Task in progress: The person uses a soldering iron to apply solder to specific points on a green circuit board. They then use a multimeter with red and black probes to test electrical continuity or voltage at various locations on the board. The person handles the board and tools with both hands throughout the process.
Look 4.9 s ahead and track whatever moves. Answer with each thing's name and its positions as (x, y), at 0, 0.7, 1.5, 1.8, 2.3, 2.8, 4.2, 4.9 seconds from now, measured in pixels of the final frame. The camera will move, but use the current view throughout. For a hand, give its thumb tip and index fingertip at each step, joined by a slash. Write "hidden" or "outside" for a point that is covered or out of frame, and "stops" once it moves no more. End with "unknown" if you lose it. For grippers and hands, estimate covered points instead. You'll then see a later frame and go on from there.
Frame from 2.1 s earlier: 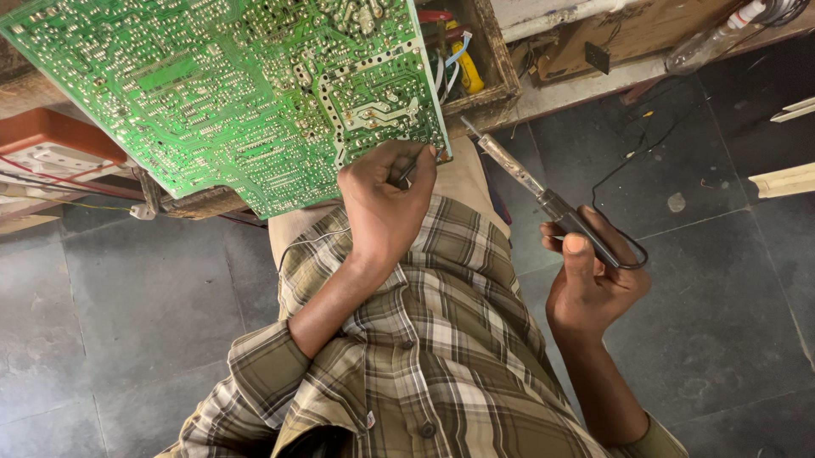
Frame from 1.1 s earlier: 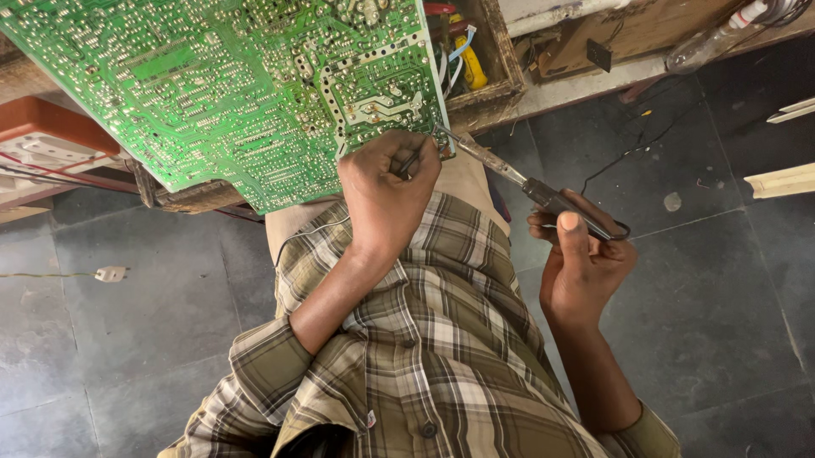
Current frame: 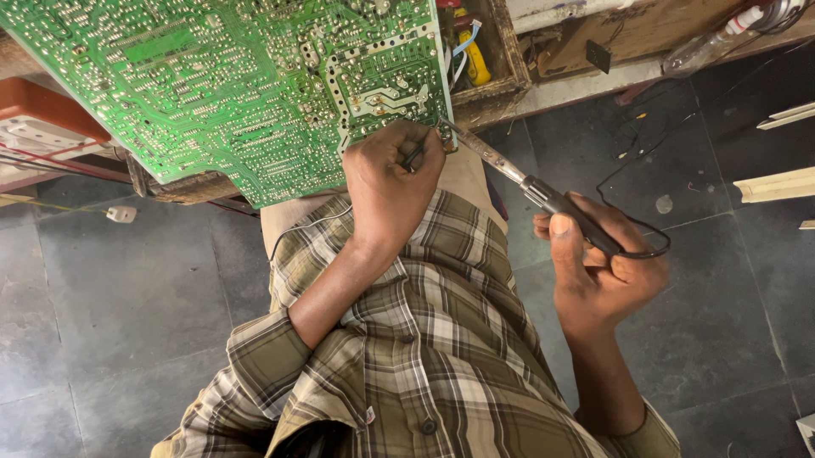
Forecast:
black-handled soldering iron: (537, 192) (583, 184) (740, 110) (733, 91) (750, 88) (731, 104) (812, 94) (667, 92)
bundle of red, black and tan wires: hidden hidden outside outside outside outside outside (146, 19)
thin black wire: (318, 220) (343, 228) (373, 239) stops
left hand: (434, 135)/(431, 137) (438, 137)/(441, 138) (274, 55)/(255, 53) outside unknown
right hand: (563, 214)/(569, 197) (617, 213)/(613, 194) outside/(773, 105) (798, 91)/(710, 104) (811, 154)/outside outside/(728, 119) outside (612, 190)/(664, 158)

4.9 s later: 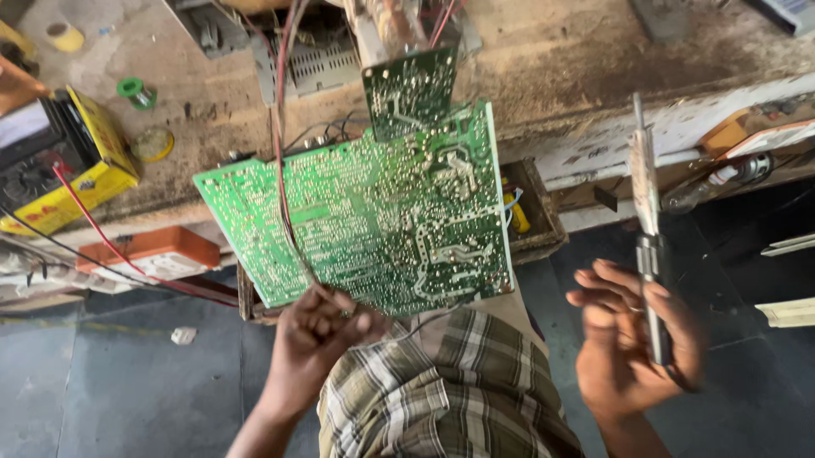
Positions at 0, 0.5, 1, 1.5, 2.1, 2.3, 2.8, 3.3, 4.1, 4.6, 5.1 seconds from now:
black-handled soldering iron: (649, 248) (544, 250) (560, 243) (569, 238) (591, 215) (584, 212) (578, 213) (591, 204) (627, 259) (623, 262) (597, 262)
bundle of red, black and tan wires: (280, 178) (306, 173) (323, 163) (337, 145) (340, 135) (339, 134) (351, 131) (348, 134) (342, 130) (340, 129) (338, 124)
left hand: (361, 318)/(356, 309) (429, 282)/(417, 269) (415, 283)/(419, 296) (468, 300)/(468, 276) (465, 286)/(468, 274) (464, 287)/(467, 275) (463, 274)/(465, 263) (460, 255)/(461, 252) (442, 235)/(443, 231) (441, 226)/(442, 220) (444, 208)/(443, 200)
right hand: (622, 312)/(656, 292) (492, 301)/(532, 275) (503, 304)/(548, 276) (502, 300)/(557, 271) (514, 280)/(586, 247) (507, 278)/(576, 245) (506, 278)/(572, 243) (512, 268)/(582, 233) (654, 299)/(673, 263) (650, 292)/(671, 262) (626, 287)/(636, 260)

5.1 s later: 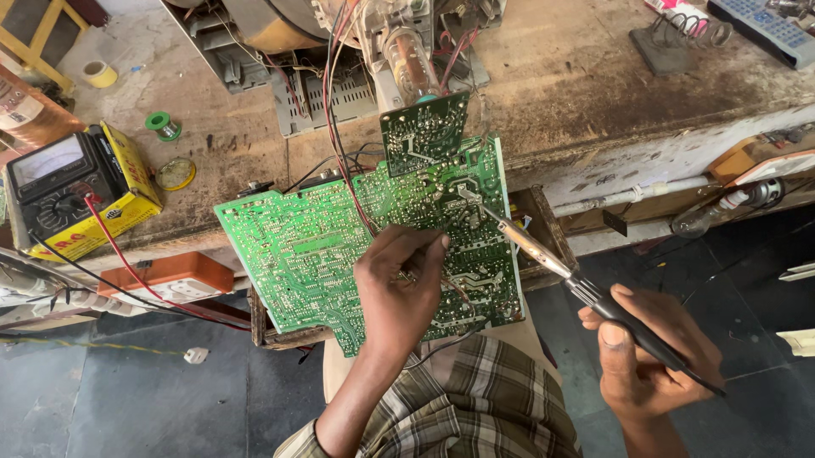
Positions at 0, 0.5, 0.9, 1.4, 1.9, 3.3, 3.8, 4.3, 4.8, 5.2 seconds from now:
black-handled soldering iron: (587, 291) (568, 287) (559, 279) (560, 265) (554, 270) (601, 275) (605, 274) (611, 272) (601, 265) (593, 261)
bundle of red, black and tan wires: (341, 163) (343, 167) (340, 171) (340, 174) (339, 176) (341, 180) (345, 186) (338, 176) stops
left hand: (440, 239)/(439, 232) (437, 235)/(437, 231) (435, 232)/(434, 230) (433, 233)/(432, 230) (432, 233)/(431, 230) (431, 238)/(433, 227) (435, 308)/(467, 286) (443, 259)/(439, 258) (431, 215)/(426, 220) (432, 210)/(429, 214)
right hand: (615, 316)/(624, 290) (590, 306)/(597, 280) (582, 299)/(587, 270) (588, 279)/(586, 261) (578, 282)/(583, 262) (630, 285)/(628, 264) (633, 285)/(630, 267) (644, 284)/(639, 268) (636, 278)/(633, 257) (625, 276)/(623, 253)

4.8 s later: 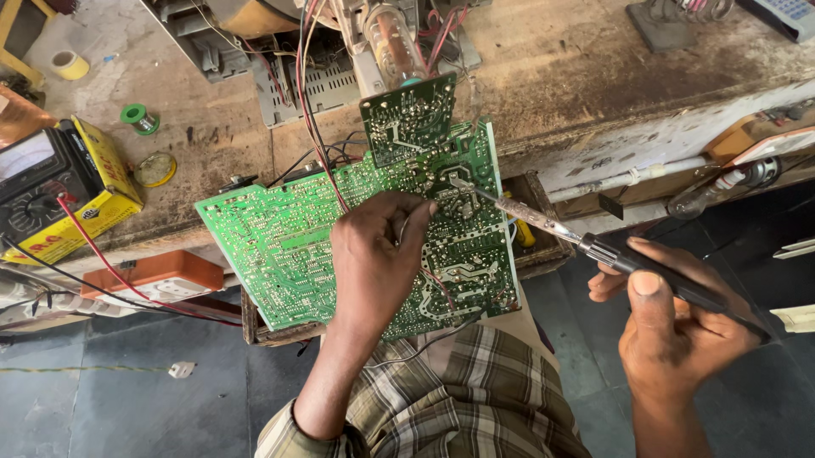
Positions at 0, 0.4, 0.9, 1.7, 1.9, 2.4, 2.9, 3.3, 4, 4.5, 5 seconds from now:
black-handled soldering iron: (605, 252) (596, 248) (572, 246) (565, 234) (560, 239) (555, 240) (561, 237) (586, 241) (637, 249) (641, 251) (612, 253)
left hand: (426, 204)/(421, 210) (427, 199)/(424, 203) (428, 195)/(422, 192) (424, 191)/(420, 190) (425, 190)/(418, 191) (426, 192)/(420, 190) (426, 196)/(421, 190) (428, 196)/(423, 191) (454, 279)/(455, 253) (474, 276)/(475, 271) (437, 233)/(436, 232)
right hand: (643, 265)/(638, 243) (632, 263)/(628, 239) (602, 261)/(601, 240) (594, 248)/(591, 232) (586, 252)/(587, 235) (577, 252)/(583, 225) (589, 250)/(589, 229) (615, 252)/(615, 227) (671, 265)/(666, 249) (678, 266)/(670, 251) (643, 267)/(640, 247)

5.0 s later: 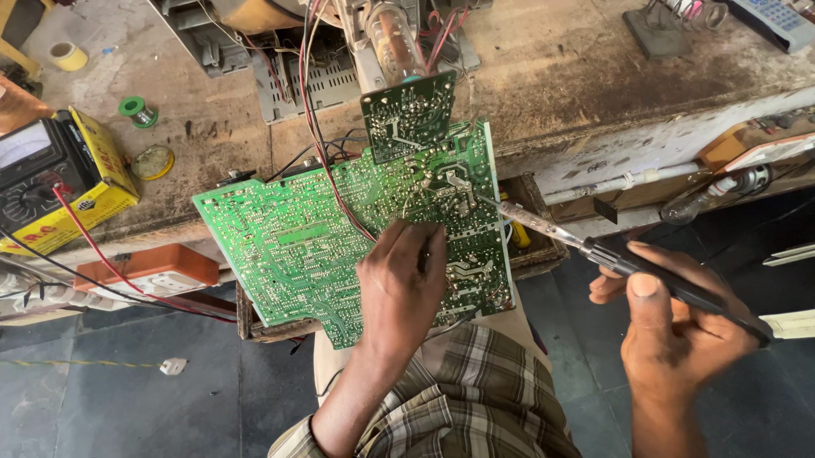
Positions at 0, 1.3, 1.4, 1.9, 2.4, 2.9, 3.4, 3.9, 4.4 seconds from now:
black-handled soldering iron: (609, 254) (571, 239) (567, 238) (565, 254) (579, 252) (588, 254) (598, 254) (616, 249) (619, 245)
bundle of red, black and tan wires: (329, 172) (328, 176) (328, 176) (328, 174) (330, 175) (328, 172) (334, 168) (319, 163) (322, 154)
left hand: (437, 232)/(435, 231) (433, 229)/(430, 224) (433, 229)/(430, 224) (436, 230)/(432, 227) (438, 230)/(435, 227) (441, 238)/(438, 228) (449, 292)/(464, 275) (448, 223)/(447, 216) (459, 202)/(458, 198)
right hand: (640, 268)/(636, 249) (598, 248)/(594, 238) (595, 248)/(593, 235) (579, 264)/(585, 242) (605, 264)/(609, 240) (616, 262)/(618, 239) (627, 261)/(628, 243) (649, 262)/(649, 239) (650, 254)/(650, 233)

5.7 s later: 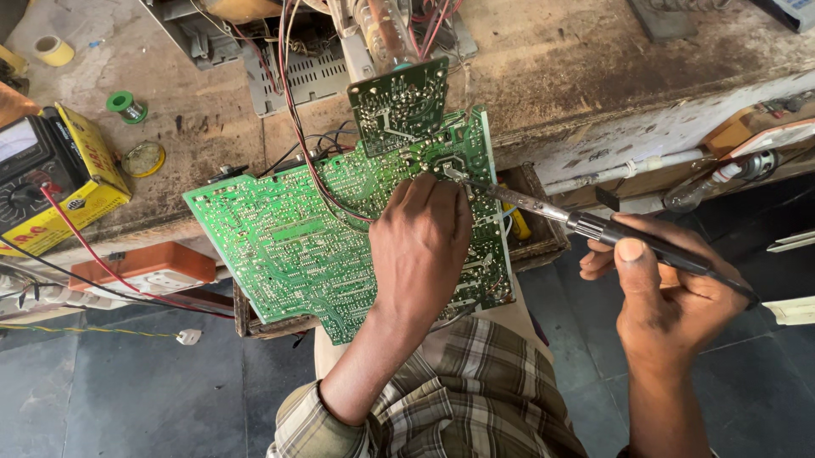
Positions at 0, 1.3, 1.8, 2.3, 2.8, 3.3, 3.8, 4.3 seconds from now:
black-handled soldering iron: (593, 226) (588, 227) (610, 229) (745, 157) (802, 15) (744, 31) hidden hidden
bundle of red, black and tan wires: (307, 158) (307, 160) (308, 159) (288, 133) (306, 148) (314, 179) stops
thin black wire: (441, 324) (441, 324) (441, 324) (441, 324) (441, 324) (414, 360) (391, 391) (308, 430)
left hand: (463, 194)/(454, 199) (458, 191)/(449, 196) (458, 190)/(451, 197) (454, 192)/(448, 196) (414, 253)/(427, 221) (398, 338)/(401, 312) (360, 398)/(379, 379) (435, 428)/(445, 401)
right hand: (626, 238)/(621, 224) (606, 236)/(612, 212) (636, 240)/(638, 220) (788, 172)/(780, 168) outside/(802, 41) (689, 134)/(675, 133) (458, 349)/(450, 354) (447, 386)/(431, 380)

